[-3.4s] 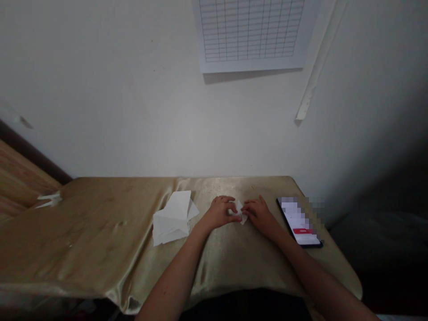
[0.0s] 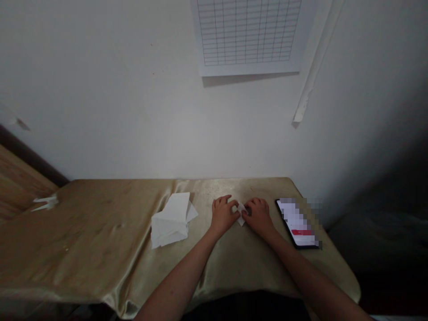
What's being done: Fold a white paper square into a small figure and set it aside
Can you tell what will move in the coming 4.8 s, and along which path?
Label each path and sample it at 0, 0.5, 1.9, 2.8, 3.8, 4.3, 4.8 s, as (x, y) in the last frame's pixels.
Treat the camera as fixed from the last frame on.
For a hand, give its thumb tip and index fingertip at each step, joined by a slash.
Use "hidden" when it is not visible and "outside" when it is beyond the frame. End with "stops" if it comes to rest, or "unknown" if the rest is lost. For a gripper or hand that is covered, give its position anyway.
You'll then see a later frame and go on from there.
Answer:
left hand: (238, 213)/(239, 207) (236, 214)/(239, 208) (241, 219)/(238, 209) (242, 226)/(238, 210) (239, 210)/(238, 209) stops

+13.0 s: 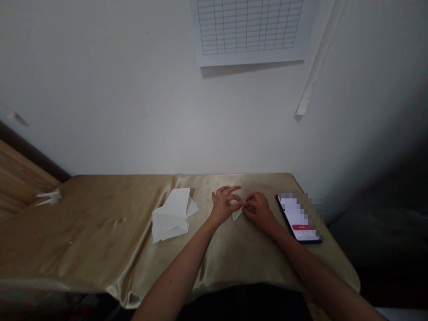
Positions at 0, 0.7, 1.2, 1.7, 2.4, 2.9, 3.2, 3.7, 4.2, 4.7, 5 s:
left hand: (241, 204)/(241, 203) (239, 201)/(240, 198) (240, 210)/(238, 209) (240, 210)/(238, 210) (233, 213)/(238, 209) (236, 211)/(237, 209) stops
right hand: (244, 208)/(243, 209) (247, 206)/(247, 206) (247, 210)/(247, 208) (245, 219)/(246, 208) (248, 210)/(247, 209) (247, 209)/(247, 208) (247, 209)/(247, 209) (247, 209)/(246, 209) (247, 209)/(246, 209) (246, 210)/(246, 208) (241, 212)/(246, 209)

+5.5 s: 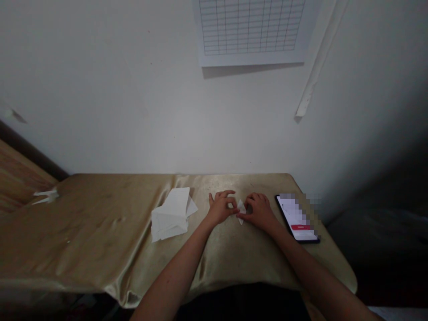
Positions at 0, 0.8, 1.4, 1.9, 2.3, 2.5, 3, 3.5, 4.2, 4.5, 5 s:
left hand: (238, 211)/(235, 210) (239, 210)/(236, 209) (239, 206)/(239, 205) (239, 203)/(239, 203) (240, 205)/(239, 194) (240, 209)/(238, 202) (242, 212)/(242, 209) (242, 212)/(240, 210) (241, 210)/(242, 206) stops
right hand: (238, 215)/(246, 210) (242, 213)/(245, 208) (244, 210)/(245, 210) (244, 212)/(244, 211) (247, 206)/(246, 206) (247, 205)/(247, 206) (247, 205)/(248, 205) (249, 206)/(248, 205) stops

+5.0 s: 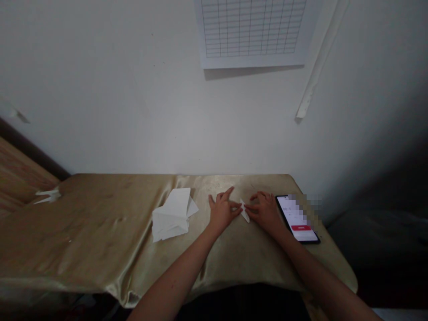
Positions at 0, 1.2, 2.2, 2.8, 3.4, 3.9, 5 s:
left hand: (242, 211)/(242, 207) (241, 209)/(234, 194) (241, 210)/(241, 202) (241, 211)/(240, 198) (247, 217)/(240, 199) (249, 226)/(239, 198) (240, 214)/(239, 199)
right hand: (247, 210)/(245, 207) (248, 209)/(242, 199) (249, 207)/(245, 203) (248, 208)/(243, 202) (248, 214)/(244, 205) (249, 220)/(244, 204) (251, 214)/(244, 207)

